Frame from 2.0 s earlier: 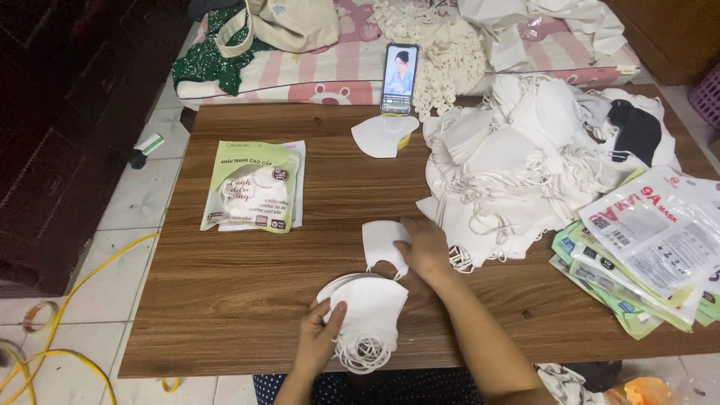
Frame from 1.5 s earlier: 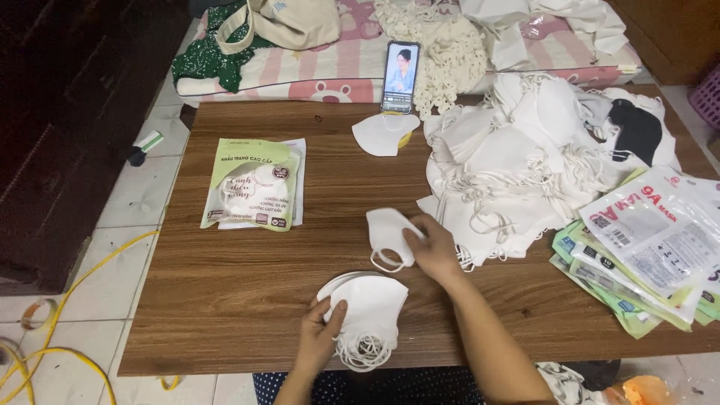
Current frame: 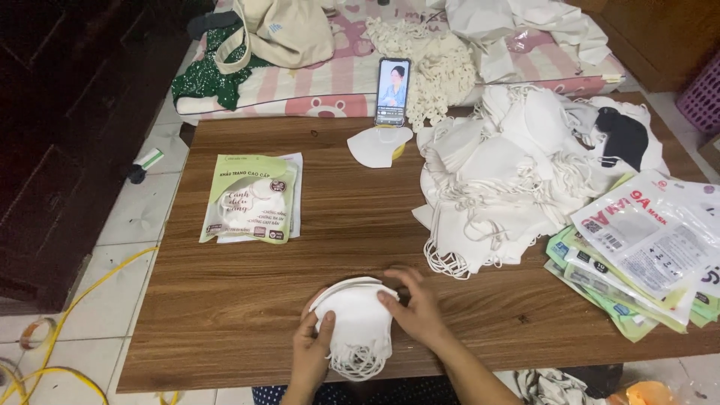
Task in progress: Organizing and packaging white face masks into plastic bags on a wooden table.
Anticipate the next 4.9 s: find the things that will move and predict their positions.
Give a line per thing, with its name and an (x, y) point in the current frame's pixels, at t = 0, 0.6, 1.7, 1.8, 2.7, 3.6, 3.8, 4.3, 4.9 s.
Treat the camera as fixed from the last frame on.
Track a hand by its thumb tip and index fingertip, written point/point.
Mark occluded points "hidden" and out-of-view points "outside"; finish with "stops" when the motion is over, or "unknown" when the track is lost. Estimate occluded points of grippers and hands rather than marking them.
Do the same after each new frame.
white face mask: hidden hidden hidden hidden hidden hidden (402, 237) (394, 281) (365, 315)
left hand: (332, 315)/(335, 299) (321, 318)/(333, 306) (327, 308)/(338, 299) (329, 308)/(341, 304) stops
right hand: (379, 295)/(383, 274) (379, 301)/(370, 281) (424, 240)/(429, 220) (426, 236)/(428, 222) (386, 303)/(385, 296) (412, 244)/(425, 219) (413, 245)/(424, 221) (415, 266)/(414, 257) (379, 301)/(379, 295)

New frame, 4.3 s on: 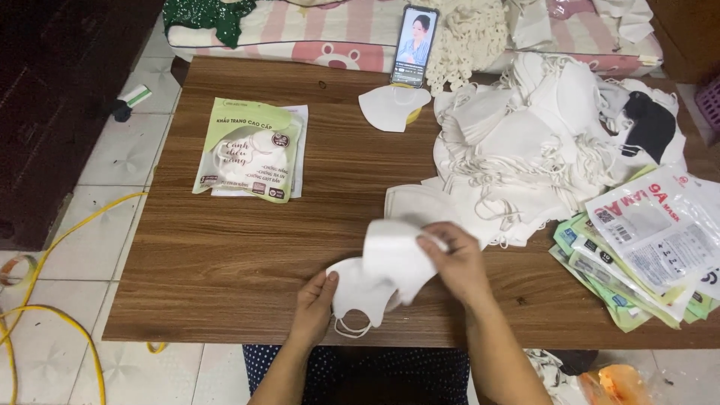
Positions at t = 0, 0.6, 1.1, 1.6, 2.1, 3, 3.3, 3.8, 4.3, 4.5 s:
white face mask: (398, 255) (364, 287) hidden hidden hidden hidden hidden hidden hidden hidden
white face mask: hidden hidden hidden hidden (409, 213) (367, 288) hidden hidden hidden hidden
right hand: (422, 242)/(422, 233) (380, 274)/(380, 268) (413, 235)/(411, 232) (422, 225)/(435, 204) (425, 225)/(434, 204) (387, 280)/(384, 272) (374, 287)/(374, 279) (416, 221)/(427, 208) (419, 225)/(437, 199) (421, 225)/(437, 202)

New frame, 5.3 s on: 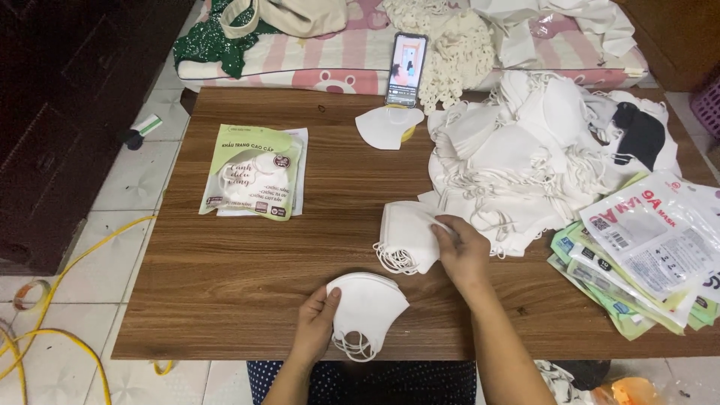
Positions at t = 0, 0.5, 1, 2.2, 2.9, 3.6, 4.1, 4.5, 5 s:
white face mask: (411, 234) (378, 295) (366, 302) hidden hidden hidden hidden hidden hidden
white face mask: hidden hidden hidden hidden (406, 228) (407, 239) (378, 297) (365, 305) hidden
right hand: (435, 232)/(440, 219) (404, 276)/(403, 270) (394, 287)/(389, 281) (404, 263)/(398, 254) (423, 235)/(429, 213) (431, 231)/(432, 222) (394, 273)/(391, 271) (379, 288)/(376, 285) (417, 241)/(431, 216)

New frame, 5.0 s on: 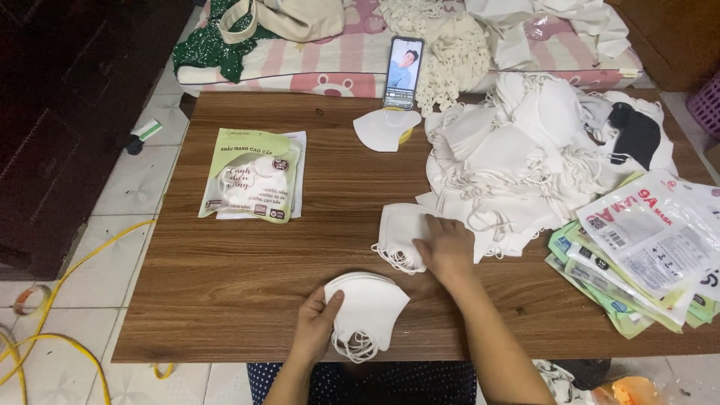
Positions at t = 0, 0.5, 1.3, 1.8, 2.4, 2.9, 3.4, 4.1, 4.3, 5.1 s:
white face mask: hidden hidden (405, 232) (401, 257) (362, 310) hidden hidden hidden hidden hidden
left hand: (339, 296)/(344, 288) (339, 296)/(346, 289) (339, 297)/(345, 290) (339, 297)/(345, 289) (341, 299)/(343, 291) (346, 303)/(354, 294) (351, 306)/(354, 297) (341, 298)/(345, 294) stops
right hand: (415, 241)/(429, 216) (426, 236)/(429, 224) (425, 241)/(430, 227) (420, 250)/(421, 247) (375, 299)/(374, 288) (417, 241)/(430, 220) (422, 238)/(426, 227) (402, 258)/(400, 244) (413, 232)/(428, 206) (419, 231)/(422, 216)

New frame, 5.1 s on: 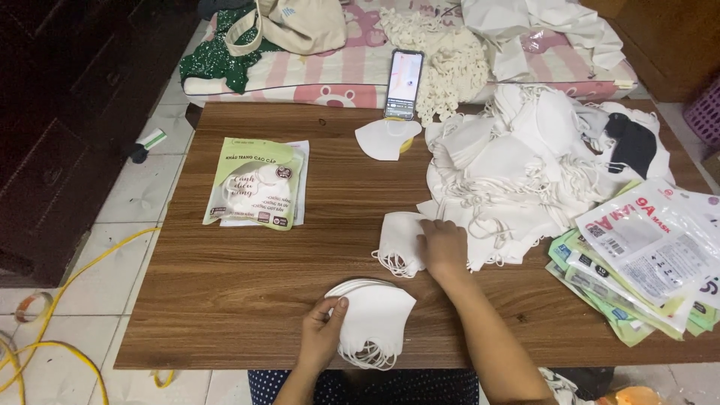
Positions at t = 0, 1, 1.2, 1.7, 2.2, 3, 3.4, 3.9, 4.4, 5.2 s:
stack of white face masks: (371, 317) (361, 321) (363, 332) (356, 324) (357, 326) (352, 336) (367, 344) (359, 323) (352, 333) (346, 328)
white face mask: (403, 236) (361, 311) hidden hidden hidden hidden hidden hidden hidden hidden
left hand: (344, 304)/(349, 305) (334, 307)/(339, 306) (345, 318)/(342, 296) (315, 318)/(329, 312) (318, 315)/(325, 306) (338, 340)/(318, 293) (335, 333)/(333, 296) (338, 301)/(339, 297) (326, 301)/(340, 308) (317, 297)/(336, 298)
right hand: (421, 237)/(424, 223) (405, 345)/(375, 303) (388, 339)/(379, 316) (368, 348)/(370, 312) (373, 337)/(368, 320) (397, 313)/(393, 290) (382, 347)/(376, 327) (369, 326)/(367, 302) (373, 320)/(365, 304) (373, 311)/(363, 294)

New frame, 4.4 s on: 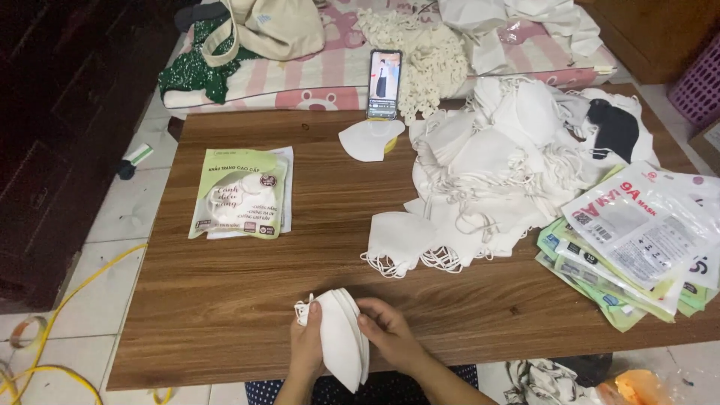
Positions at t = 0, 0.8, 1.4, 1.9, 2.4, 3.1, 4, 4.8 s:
right hand: (359, 322)/(350, 306) (359, 313)/(348, 296) (347, 332)/(342, 311) (352, 320)/(346, 287) (349, 332)/(344, 309) (347, 333)/(340, 306) (350, 332)/(342, 307) (346, 337)/(340, 305)

